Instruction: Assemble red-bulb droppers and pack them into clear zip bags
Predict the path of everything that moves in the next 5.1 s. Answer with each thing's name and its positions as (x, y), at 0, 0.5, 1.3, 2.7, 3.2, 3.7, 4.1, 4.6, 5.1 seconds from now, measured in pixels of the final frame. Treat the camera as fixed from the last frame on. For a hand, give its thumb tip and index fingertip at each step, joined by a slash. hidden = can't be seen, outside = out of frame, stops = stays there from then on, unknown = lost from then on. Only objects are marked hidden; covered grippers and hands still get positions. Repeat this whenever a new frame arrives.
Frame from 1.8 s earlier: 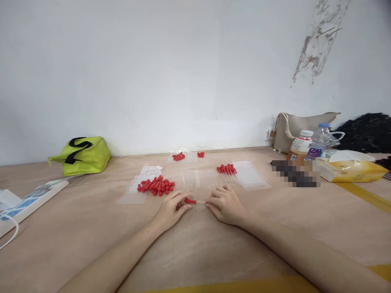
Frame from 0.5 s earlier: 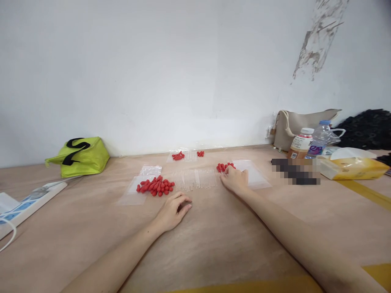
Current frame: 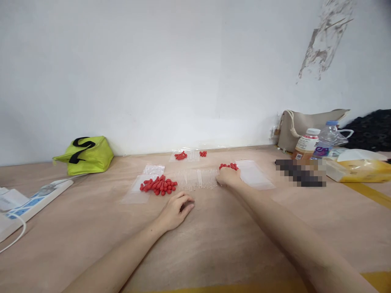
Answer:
clear glass dropper tube: hidden (210, 189) (207, 196) (204, 200) (204, 201) (203, 202) (204, 203) (204, 204) (233, 166)
red rubber bulb: hidden hidden (176, 178) (193, 201) (195, 202) (195, 202) (197, 204) (198, 205) (229, 160)
left hand: (193, 205)/(195, 203) (163, 173)/(161, 171) (178, 175)/(181, 175) (198, 203)/(199, 205) (199, 204)/(198, 206) (198, 204)/(200, 201) (199, 204)/(203, 204) (200, 205)/(204, 205) (194, 202)/(198, 200)
right hand: (222, 180)/(221, 177) (218, 191)/(217, 192) (218, 197)/(211, 197) (212, 199)/(207, 201) (213, 200)/(208, 202) (211, 201)/(209, 201) (213, 201)/(209, 203) (210, 203)/(210, 205) (232, 166)/(233, 168)

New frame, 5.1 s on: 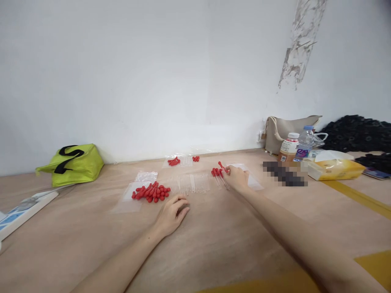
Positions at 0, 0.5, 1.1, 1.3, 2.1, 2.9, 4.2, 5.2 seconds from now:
clear glass dropper tube: (225, 170) (220, 177) hidden hidden hidden hidden hidden hidden
red rubber bulb: (221, 164) (215, 172) hidden hidden hidden hidden hidden hidden
clear glass dropper tube: hidden hidden hidden hidden (207, 182) (204, 191) (198, 207) (212, 184)
red rubber bulb: hidden hidden hidden hidden hidden (187, 204) (191, 209) (203, 177)
left hand: (188, 207)/(191, 205) (188, 207)/(191, 208) (182, 201)/(182, 202) (156, 182)/(153, 185) (156, 182)/(154, 179) (188, 205)/(191, 204) (192, 210)/(195, 212) (186, 209)/(190, 199)
right hand: (224, 170)/(225, 172) (221, 174)/(225, 176) (215, 178)/(216, 181) (212, 179)/(214, 182) (210, 178)/(211, 178) (211, 194)/(206, 191) (206, 205)/(198, 206) (216, 186)/(213, 187)

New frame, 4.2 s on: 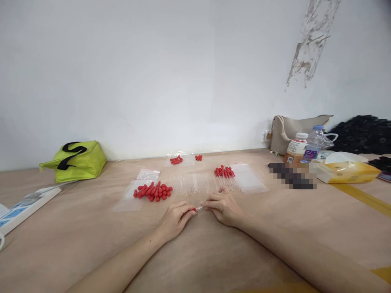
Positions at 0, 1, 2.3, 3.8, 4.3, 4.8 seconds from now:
clear glass dropper tube: (200, 208) (215, 184) (219, 178) hidden hidden hidden
red rubber bulb: (193, 210) (206, 177) (216, 172) hidden hidden hidden
clear glass dropper tube: hidden hidden hidden (213, 194) (214, 199) (201, 203)
red rubber bulb: hidden hidden hidden (141, 189) (188, 202) (188, 205)
left hand: (194, 210)/(198, 213) (188, 209)/(192, 199) (190, 210)/(193, 209) (145, 181)/(141, 185) (191, 206)/(192, 206) (193, 207)/(195, 209)
right hand: (209, 205)/(201, 207) (219, 186)/(216, 188) (217, 181)/(219, 184) (223, 199)/(217, 197) (222, 200)/(218, 202) (209, 205)/(205, 204)

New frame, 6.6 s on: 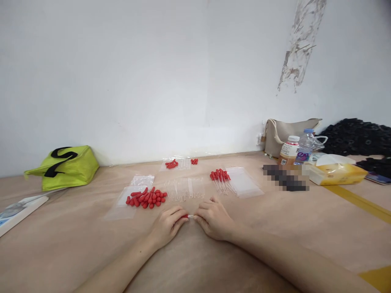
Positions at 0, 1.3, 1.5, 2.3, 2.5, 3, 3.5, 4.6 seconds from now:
clear glass dropper tube: (191, 216) (216, 181) hidden hidden hidden hidden hidden hidden
red rubber bulb: (185, 216) (212, 176) hidden hidden hidden hidden hidden hidden
clear glass dropper tube: hidden hidden hidden (203, 181) (206, 202) (208, 203) (208, 201) (198, 211)
red rubber bulb: hidden hidden hidden hidden hidden (137, 196) (185, 214) (188, 212)
left hand: (187, 219)/(190, 219) (183, 215)/(185, 214) (183, 215)/(186, 214) (181, 213)/(183, 212) (158, 195)/(152, 202) (143, 198)/(139, 199) (182, 215)/(190, 212) (191, 213)/(195, 216)
right hand: (197, 218)/(199, 222) (218, 182)/(218, 184) (208, 182)/(209, 180) (207, 185)/(205, 184) (214, 204)/(209, 204) (214, 203)/(210, 204) (215, 203)/(209, 201) (205, 213)/(203, 215)

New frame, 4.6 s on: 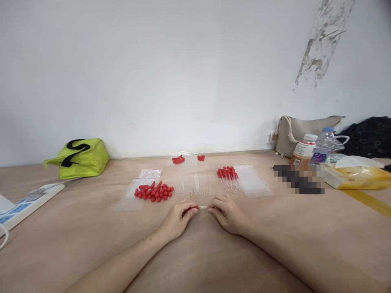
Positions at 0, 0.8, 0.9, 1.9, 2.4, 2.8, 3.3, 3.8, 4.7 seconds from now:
clear glass dropper tube: (204, 208) (204, 217) (204, 216) (219, 179) hidden hidden hidden hidden hidden
red rubber bulb: (195, 208) (197, 218) (198, 217) (217, 172) (213, 173) stops
clear glass dropper tube: hidden hidden hidden hidden hidden hidden (214, 184) (214, 197) (206, 206)
red rubber bulb: hidden hidden hidden hidden hidden hidden hidden (150, 189) (193, 210)
left hand: (197, 209)/(201, 212) (199, 218)/(201, 221) (198, 217)/(201, 219) (192, 212)/(196, 213) (192, 212)/(196, 213) (192, 212)/(196, 213) (176, 194)/(174, 197) (157, 189)/(151, 195) (194, 211)/(196, 211)
right hand: (211, 209)/(209, 212) (209, 214)/(208, 218) (208, 213)/(207, 217) (220, 177)/(220, 177) (219, 176)/(219, 178) (211, 182)/(214, 183) (215, 181)/(217, 181) (221, 200)/(222, 202) (214, 207)/(209, 206)

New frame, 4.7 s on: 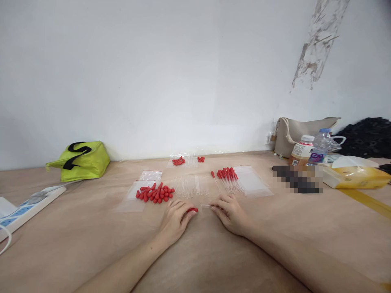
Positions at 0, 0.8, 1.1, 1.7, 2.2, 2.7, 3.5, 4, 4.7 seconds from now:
clear glass dropper tube: (207, 206) (203, 213) (203, 213) (204, 216) (211, 203) (219, 178) hidden hidden hidden
red rubber bulb: (194, 210) (196, 214) (196, 215) (197, 217) (200, 199) (216, 172) hidden hidden hidden
clear glass dropper tube: hidden hidden hidden hidden hidden hidden hidden (206, 187) (211, 197)
left hand: (195, 211)/(197, 212) (196, 214)/(200, 216) (196, 214)/(199, 217) (200, 218)/(199, 221) (191, 213)/(195, 200) (191, 215)/(196, 209) (191, 215)/(197, 208) (191, 214)/(197, 208) (169, 182)/(163, 183)
right hand: (215, 207)/(210, 206) (209, 212)/(202, 210) (209, 212)/(202, 210) (207, 215)/(209, 220) (215, 204)/(214, 206) (220, 177)/(220, 177) (206, 182)/(210, 184) (208, 183)/(209, 181) (220, 203)/(221, 204)

